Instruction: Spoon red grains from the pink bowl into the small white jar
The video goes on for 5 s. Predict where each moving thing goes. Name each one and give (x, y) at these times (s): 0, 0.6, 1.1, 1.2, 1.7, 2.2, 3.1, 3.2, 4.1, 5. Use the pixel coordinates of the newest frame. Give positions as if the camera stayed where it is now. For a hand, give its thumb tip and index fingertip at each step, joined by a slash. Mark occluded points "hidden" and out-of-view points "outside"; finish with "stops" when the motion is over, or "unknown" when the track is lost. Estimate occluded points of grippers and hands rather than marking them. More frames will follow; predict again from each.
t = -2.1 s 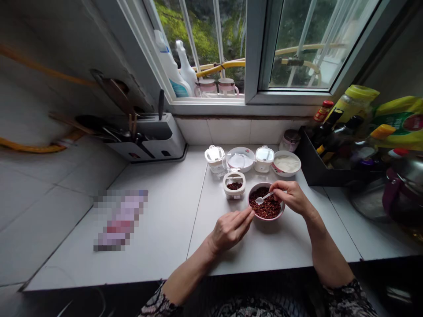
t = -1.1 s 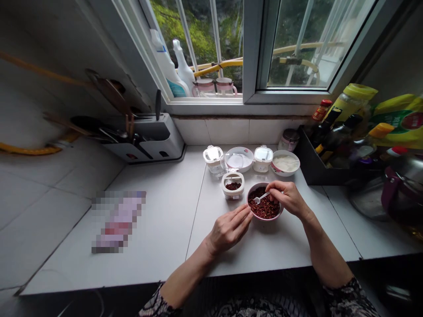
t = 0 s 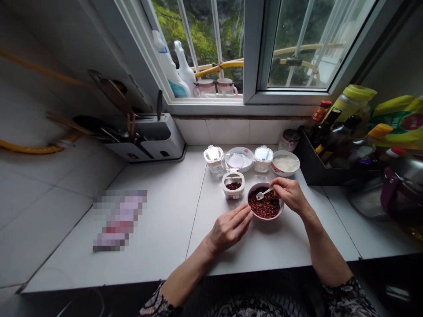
small white plastic spoon: (264, 193) (263, 193) (262, 192) (262, 192) (262, 188) (240, 184) (258, 196) (258, 196) (255, 180) (261, 192)
right hand: (274, 186)/(269, 190) (273, 186)/(269, 189) (273, 184)/(270, 186) (273, 184)/(270, 186) (273, 180)/(271, 183) (254, 187)/(245, 189) (268, 188)/(263, 192) (268, 188)/(264, 192) (268, 178)/(264, 177) (269, 186)/(263, 190)

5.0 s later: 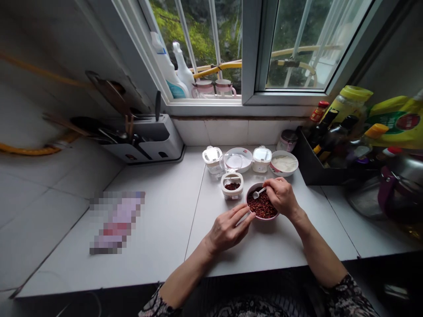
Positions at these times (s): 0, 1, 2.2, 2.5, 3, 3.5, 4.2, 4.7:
small white plastic spoon: (260, 192) (259, 191) (237, 185) (263, 187) (260, 191) (260, 190) (260, 188) (241, 182)
right hand: (267, 186)/(262, 190) (270, 183)/(265, 186) (251, 187)/(242, 189) (276, 180)/(269, 184) (268, 184)/(262, 189) (271, 183)/(265, 187) (273, 179)/(269, 181) (257, 187)/(248, 187)

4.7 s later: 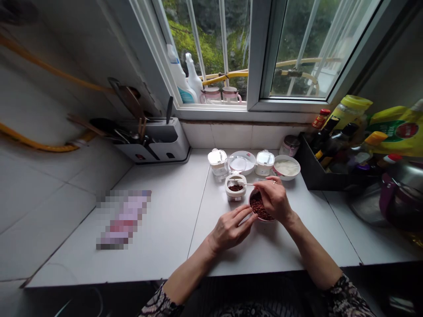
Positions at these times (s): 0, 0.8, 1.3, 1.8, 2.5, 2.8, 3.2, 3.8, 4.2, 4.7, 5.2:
small white plastic spoon: (245, 184) (265, 196) (265, 196) (263, 193) (260, 196) (259, 197) (262, 192) (244, 185) (267, 187) (269, 195) (266, 196)
right hand: (260, 189)/(251, 189) (275, 187)/(269, 192) (273, 187)/(269, 193) (274, 186)/(268, 190) (271, 188)/(265, 190) (271, 189)/(266, 191) (275, 185)/(271, 186) (257, 189)/(248, 186) (277, 186)/(274, 187) (275, 194)/(274, 201) (277, 192)/(274, 197)

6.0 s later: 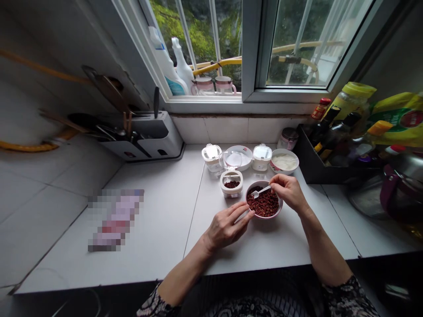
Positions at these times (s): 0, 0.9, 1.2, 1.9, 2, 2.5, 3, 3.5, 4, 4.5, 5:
small white plastic spoon: (260, 191) (254, 179) (240, 182) (258, 190) (258, 190) (260, 189) (259, 190) (261, 190) (260, 187) (240, 182) (264, 186)
right hand: (271, 185)/(271, 187) (266, 175)/(267, 175) (252, 187)/(247, 187) (268, 184)/(265, 188) (268, 185)/(266, 187) (272, 183)/(269, 186) (272, 183)/(269, 185) (273, 183)/(270, 186) (273, 180)/(272, 181) (252, 189)/(245, 189) (275, 180)/(273, 183)

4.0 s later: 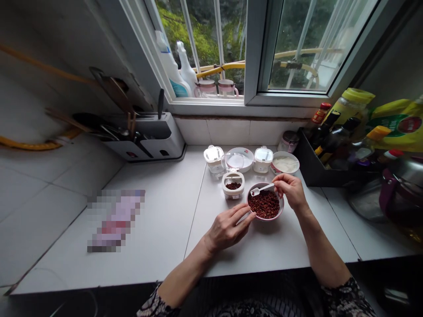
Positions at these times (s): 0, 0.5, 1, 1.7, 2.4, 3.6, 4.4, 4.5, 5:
small white plastic spoon: (261, 189) (242, 184) (265, 188) (262, 193) (261, 193) (262, 191) stops
right hand: (274, 182)/(273, 183) (254, 190)/(247, 191) (276, 182)/(274, 185) (273, 186)/(271, 188) (272, 186)/(270, 189) (274, 185)/(272, 186) stops

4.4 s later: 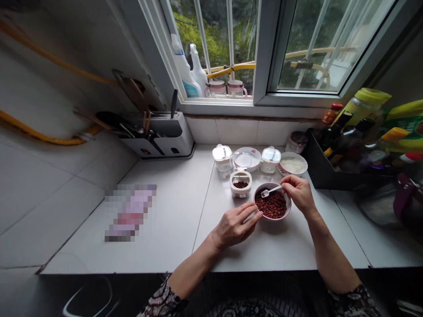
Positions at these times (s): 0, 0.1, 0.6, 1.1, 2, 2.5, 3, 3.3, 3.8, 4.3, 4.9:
small white plastic spoon: (271, 190) (272, 190) (271, 191) (269, 187) (271, 187) (267, 192) (267, 197) (268, 196) (268, 196) (269, 195) (252, 179)
right hand: (283, 185)/(281, 187) (284, 185)/(281, 186) (283, 185)/(280, 187) (282, 181)/(281, 181) (282, 182)/(280, 184) (278, 185)/(276, 188) (277, 189)/(276, 193) (279, 188)/(278, 191) (280, 187)/(278, 191) (281, 187)/(279, 189) (265, 179)/(263, 178)

